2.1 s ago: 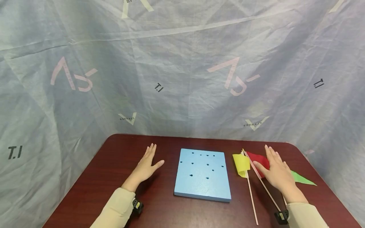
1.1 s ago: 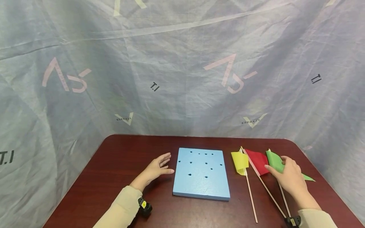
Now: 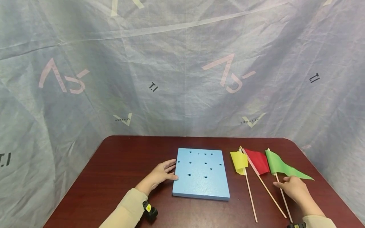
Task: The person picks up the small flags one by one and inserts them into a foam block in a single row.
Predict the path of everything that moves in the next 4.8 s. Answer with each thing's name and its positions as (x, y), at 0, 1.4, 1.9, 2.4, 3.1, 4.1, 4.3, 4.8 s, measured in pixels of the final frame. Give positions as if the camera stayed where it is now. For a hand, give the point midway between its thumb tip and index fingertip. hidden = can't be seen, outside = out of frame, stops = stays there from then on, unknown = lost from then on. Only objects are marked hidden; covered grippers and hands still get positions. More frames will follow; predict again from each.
green flag on a stick: (277, 169) hidden (281, 169) (283, 163) (288, 145) (284, 135) (278, 133) (270, 130)

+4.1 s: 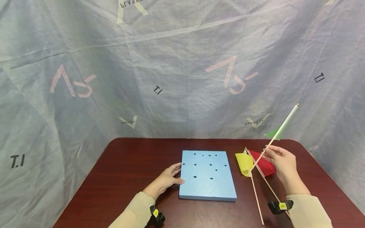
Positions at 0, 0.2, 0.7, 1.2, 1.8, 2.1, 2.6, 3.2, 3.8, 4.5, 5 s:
green flag on a stick: (279, 131) (275, 129) (269, 128) (262, 127) (255, 126) (249, 126) (237, 125) (229, 126) (221, 127) stops
right hand: (266, 148) (262, 146) (256, 144) (248, 142) (240, 142) (235, 142) (226, 141) (221, 143) (216, 145) (215, 144) (221, 145)

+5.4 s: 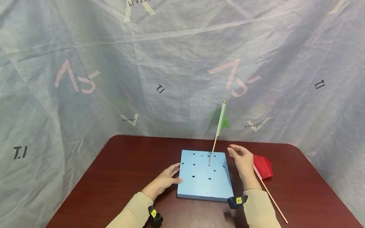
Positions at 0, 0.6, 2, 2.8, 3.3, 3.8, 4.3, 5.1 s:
red flag on a stick: (260, 173) (260, 173) (260, 173) (263, 175) (265, 174) (264, 175) (267, 172) (275, 167)
right hand: (230, 147) (240, 153) (264, 171) (263, 185) (263, 186) (265, 186) (266, 184) (267, 176)

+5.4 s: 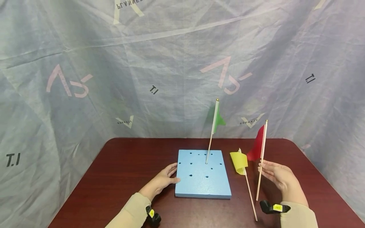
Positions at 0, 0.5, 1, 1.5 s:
red flag on a stick: (262, 153) (260, 145) (256, 141) (252, 134)
right hand: (261, 164) (258, 157) (253, 153) (248, 148)

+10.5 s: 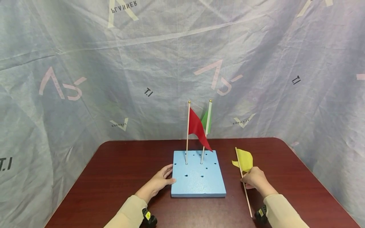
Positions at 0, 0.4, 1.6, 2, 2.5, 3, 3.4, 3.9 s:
yellow flag on a stick: (241, 168) (243, 168) (238, 155) (234, 146) (230, 140) (227, 134) (217, 131) (206, 129)
right hand: (245, 181) (244, 180) (239, 164) (235, 157) (230, 151) (224, 145) (215, 142) (204, 141)

